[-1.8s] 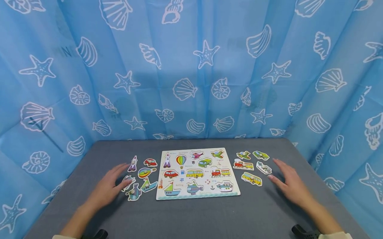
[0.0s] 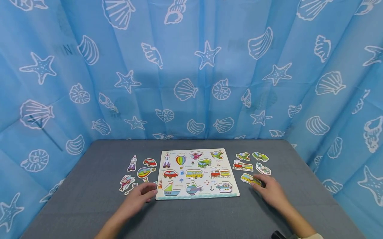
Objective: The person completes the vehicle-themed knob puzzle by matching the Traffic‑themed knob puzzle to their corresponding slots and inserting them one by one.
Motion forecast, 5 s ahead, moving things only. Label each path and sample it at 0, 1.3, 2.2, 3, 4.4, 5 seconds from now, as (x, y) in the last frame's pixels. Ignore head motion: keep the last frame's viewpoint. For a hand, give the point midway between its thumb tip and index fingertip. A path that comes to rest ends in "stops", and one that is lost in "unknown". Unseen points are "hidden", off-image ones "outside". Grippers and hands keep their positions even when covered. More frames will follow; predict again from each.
yellow bus puzzle piece: (250, 179) (245, 179) (230, 171) (218, 162) (199, 164) (194, 171)
left hand: (161, 189) (172, 192) (170, 188) (168, 189) unknown
right hand: (255, 180) (250, 179) (234, 170) (222, 161) (202, 164) (197, 170)

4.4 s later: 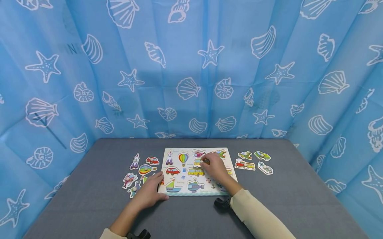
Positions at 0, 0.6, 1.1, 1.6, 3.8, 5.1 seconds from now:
yellow bus puzzle piece: (201, 163) (196, 169) stops
right hand: (204, 162) (199, 169) (198, 172) (198, 173) (244, 166) (247, 163)

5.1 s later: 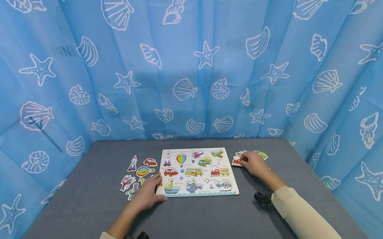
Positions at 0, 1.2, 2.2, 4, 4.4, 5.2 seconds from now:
red train puzzle piece: (239, 162) (227, 165) (219, 171) stops
right hand: (244, 162) (231, 164) (223, 171) (233, 156) (239, 155) (247, 153)

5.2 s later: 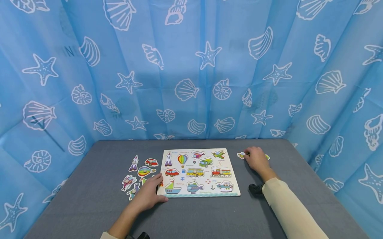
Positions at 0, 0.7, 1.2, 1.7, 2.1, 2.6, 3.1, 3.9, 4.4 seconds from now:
green airplane puzzle piece: (244, 155) (243, 154) (238, 151) (229, 151) (223, 153) (218, 154) stops
right hand: (249, 154) (248, 153) (243, 150) (235, 150) (228, 151) (223, 153) (222, 153) (224, 152) (234, 157)

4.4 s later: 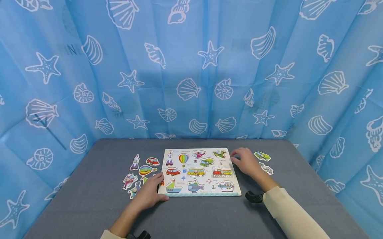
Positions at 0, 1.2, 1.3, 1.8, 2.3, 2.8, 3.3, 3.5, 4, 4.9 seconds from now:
white ship puzzle piece: (267, 169) (262, 167) (262, 167) (262, 167) (260, 168) (251, 170) (243, 174) (239, 176) (232, 180) (225, 186)
right hand: (235, 157) (265, 167) (267, 167) (267, 168) (265, 169) (255, 170) (246, 174) (243, 176) (236, 180) (228, 186)

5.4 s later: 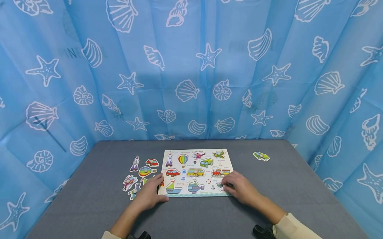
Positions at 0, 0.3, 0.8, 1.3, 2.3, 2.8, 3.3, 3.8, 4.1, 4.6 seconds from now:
green van puzzle piece: (261, 156) (261, 156) (261, 156) (261, 156) (259, 156) (260, 156) (259, 156) (257, 156) (255, 156) (246, 155)
right hand: (226, 187) (226, 184) (233, 172) (242, 162) (260, 154) (263, 157) (263, 158) (262, 158) (260, 158) (250, 157)

